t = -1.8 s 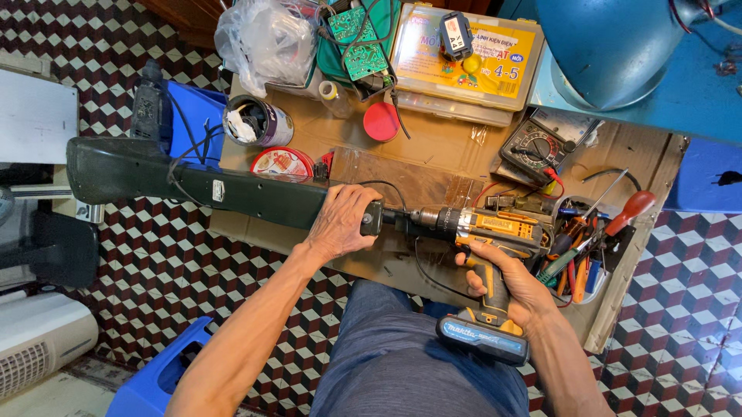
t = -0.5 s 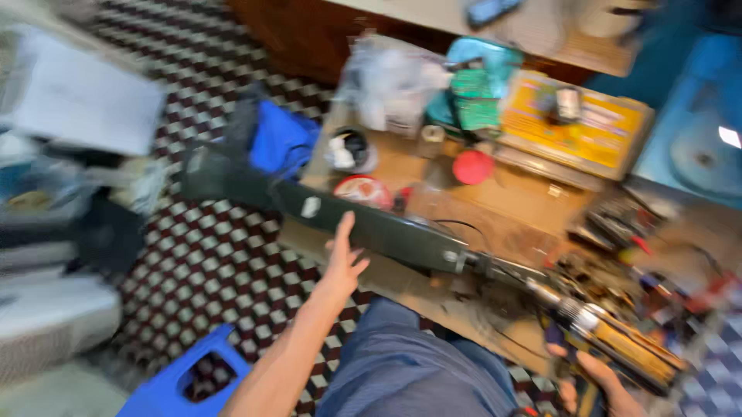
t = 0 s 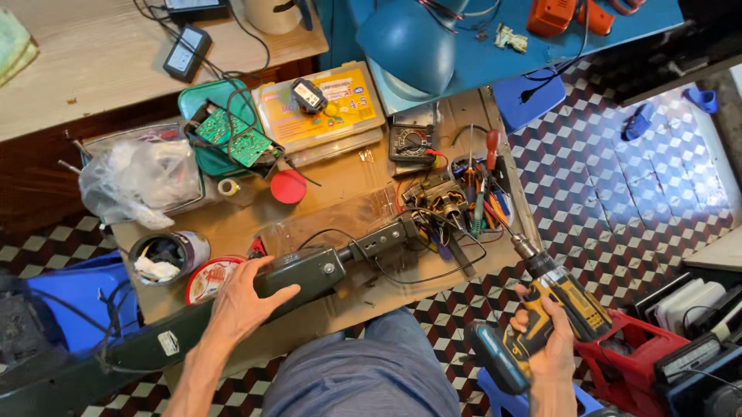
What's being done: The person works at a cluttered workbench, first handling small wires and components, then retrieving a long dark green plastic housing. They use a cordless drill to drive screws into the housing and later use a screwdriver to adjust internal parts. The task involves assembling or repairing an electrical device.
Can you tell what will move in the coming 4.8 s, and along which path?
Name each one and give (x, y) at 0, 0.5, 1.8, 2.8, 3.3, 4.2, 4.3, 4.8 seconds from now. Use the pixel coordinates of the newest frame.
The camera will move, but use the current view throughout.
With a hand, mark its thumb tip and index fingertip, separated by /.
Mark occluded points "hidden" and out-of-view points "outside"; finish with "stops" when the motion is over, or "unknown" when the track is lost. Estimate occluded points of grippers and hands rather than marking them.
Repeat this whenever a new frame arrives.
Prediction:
long dark green fan housing with motor: (211, 321) (229, 310) (238, 310) (231, 302) (216, 303) (234, 301) (234, 310) (260, 295)
yellow and black cordless drill: (547, 315) (557, 276) (523, 232) (523, 232) (523, 232) (523, 232) (523, 232) (529, 237)
left hand: (292, 293)/(268, 263) (296, 313)/(278, 248) (150, 315)/(177, 317) (139, 350)/(167, 323) (170, 322)/(197, 320) (341, 239)/(329, 239) (335, 256)/(325, 255) (342, 286)/(316, 256)
right hand: (547, 296)/(534, 283) (560, 266)/(547, 257) (398, 210)/(394, 231) (412, 223)/(404, 219) (410, 231)/(404, 226) (526, 297)/(528, 292) (527, 273)/(531, 273) (509, 243)/(513, 241)

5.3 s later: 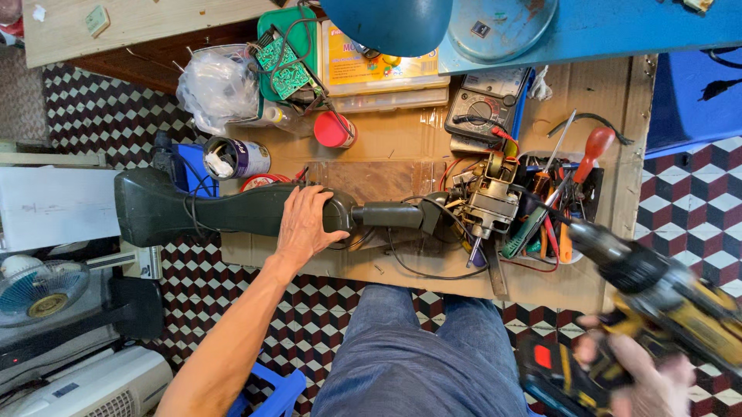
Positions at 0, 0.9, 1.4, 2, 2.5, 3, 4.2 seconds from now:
long dark green fan housing with motor: (255, 212) (250, 200) (248, 200) (246, 202) (242, 203) (235, 205) (235, 201)
yellow and black cordless drill: (638, 330) (432, 213) (424, 202) (423, 199) (422, 203) (433, 209) (436, 205)
left hand: (343, 236)/(328, 193) (342, 238)/(344, 188) (342, 239)/(345, 189) (343, 241)/(351, 195) (341, 241)/(354, 196) (339, 240)/(351, 199) (326, 240)/(343, 191)
right hand: (608, 332)/(606, 320) (424, 235)/(432, 244) (418, 220)/(426, 231) (419, 216)/(430, 227) (414, 217)/(427, 230) (416, 222)/(448, 247) (423, 221)/(462, 242)

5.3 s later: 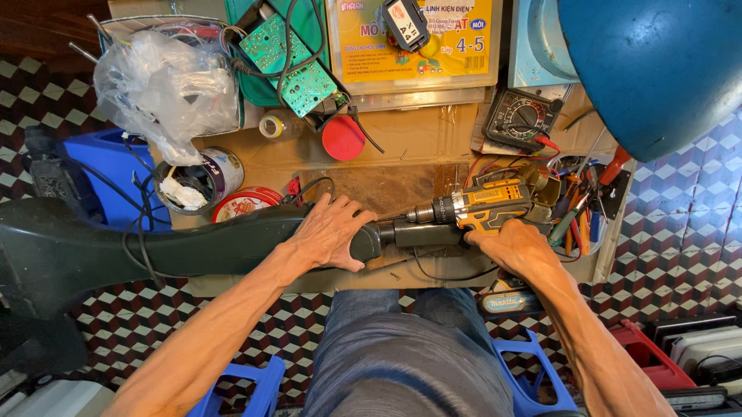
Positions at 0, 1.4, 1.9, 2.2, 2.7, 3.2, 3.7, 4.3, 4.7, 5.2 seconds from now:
long dark green fan housing with motor: (230, 246) (252, 253) (255, 248) stops
yellow and black cordless drill: (489, 220) (617, 266) (591, 252) (596, 257) (609, 261) stops
screwdriver with dark blue and orange handle: hidden hidden hidden hidden (563, 167) (542, 268) (439, 267) (445, 249) (442, 252) (440, 245)
left hand: (356, 270)/(371, 217) (377, 274)/(362, 235) (365, 320)/(338, 299) (367, 312)/(352, 295) (367, 332)/(351, 317) (390, 300)/(382, 283) (397, 257)/(399, 245) (394, 246)/(397, 244) (386, 242)/(387, 240) (391, 241)/(393, 238)
right hand: (470, 236)/(502, 261) (612, 260)/(596, 261) (560, 266)/(570, 282) (590, 256)/(591, 266) (548, 165)/(550, 172) (536, 271)/(537, 257) (456, 281)/(454, 260) (480, 252)/(474, 245) (474, 254)/(467, 256) (473, 238)/(469, 248)

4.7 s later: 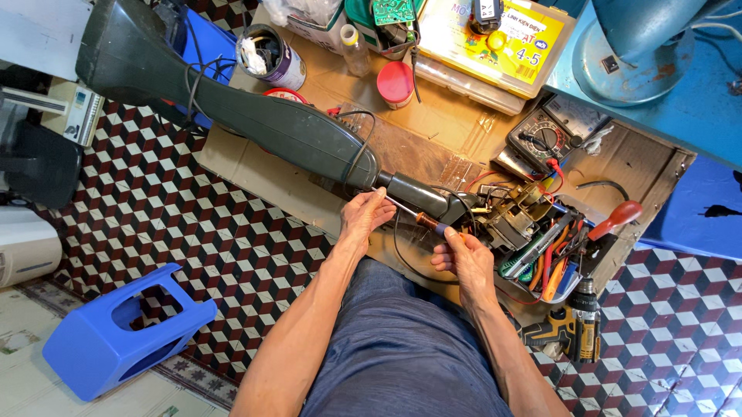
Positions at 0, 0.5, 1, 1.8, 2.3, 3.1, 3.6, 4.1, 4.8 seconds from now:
screwdriver with dark blue and orange handle: (423, 218) (425, 212) (423, 214) (422, 213) (421, 213) (416, 207) stops
left hand: (381, 189)/(382, 195) (386, 192)/(388, 196) (385, 192)/(386, 197) (385, 191)/(387, 196) (384, 192)/(386, 196) (290, 120)/(260, 160) (301, 115)/(282, 150) (302, 118)/(284, 150) (300, 121)/(305, 140)
right hand: (450, 230)/(443, 237) (456, 218)/(448, 232) (454, 222)/(446, 235) (451, 221)/(447, 234) (451, 222)/(447, 234) (452, 215)/(438, 229) (450, 216)/(446, 234) (445, 220)/(454, 233) (439, 237)/(455, 236)

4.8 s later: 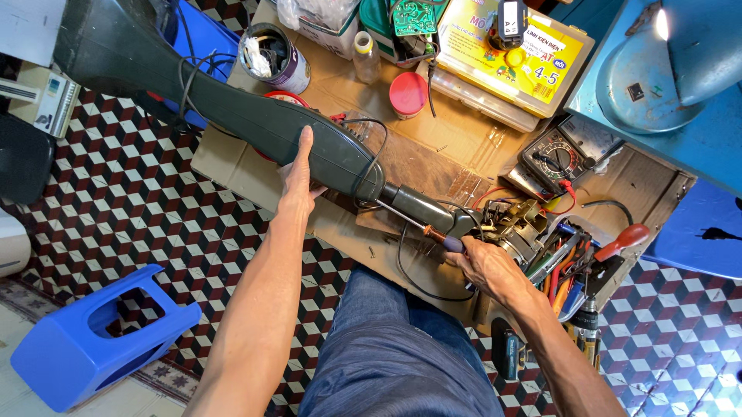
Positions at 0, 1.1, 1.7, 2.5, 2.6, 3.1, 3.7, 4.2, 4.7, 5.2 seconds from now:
screwdriver with dark blue and orange handle: (429, 231) (430, 229) (430, 230) (563, 287) (563, 288) (560, 283) (552, 281) stops
left hand: (309, 131)/(310, 149) (310, 134)/(314, 149) (309, 134)/(313, 148) (310, 141)/(312, 157) (315, 151)/(312, 169) (329, 168)/(335, 185) (358, 170)/(358, 137) (378, 197)/(393, 165) (377, 195)/(390, 161) (364, 176)/(386, 150)
right hand: (449, 257)/(465, 254) (458, 255)/(468, 252) (460, 258)/(466, 249) (531, 310)/(535, 314) (528, 305)/(543, 305) (535, 284)/(570, 280) (379, 219)/(393, 186) (400, 276)/(420, 273) (475, 301)/(473, 295) (476, 278)/(466, 280)

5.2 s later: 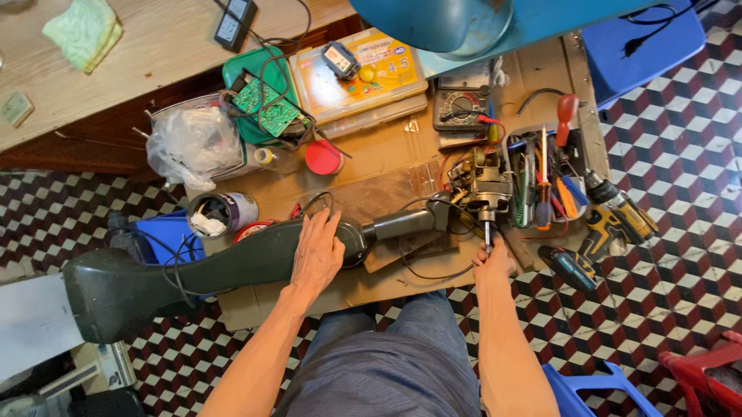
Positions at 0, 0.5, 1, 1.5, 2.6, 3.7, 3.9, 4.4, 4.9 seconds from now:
screwdriver with purple handle: (489, 241) (503, 253) (505, 364) (386, 282) (551, 196) (568, 176) stops
left hand: (337, 242)/(336, 210) (356, 258)/(340, 212) (352, 261)/(338, 214) (349, 285)/(346, 261) (360, 262)/(368, 258) (353, 254)/(362, 254) (354, 257)/(358, 257) (362, 256)/(361, 258) (362, 253)/(364, 256)
right hand: (496, 232)/(491, 239) (527, 276)/(522, 278) (481, 339)/(485, 329) (379, 290)/(382, 291) (543, 206)/(552, 201) (561, 192)/(576, 177) (591, 191)/(598, 182) (587, 202)/(581, 212) (580, 173)/(573, 173)

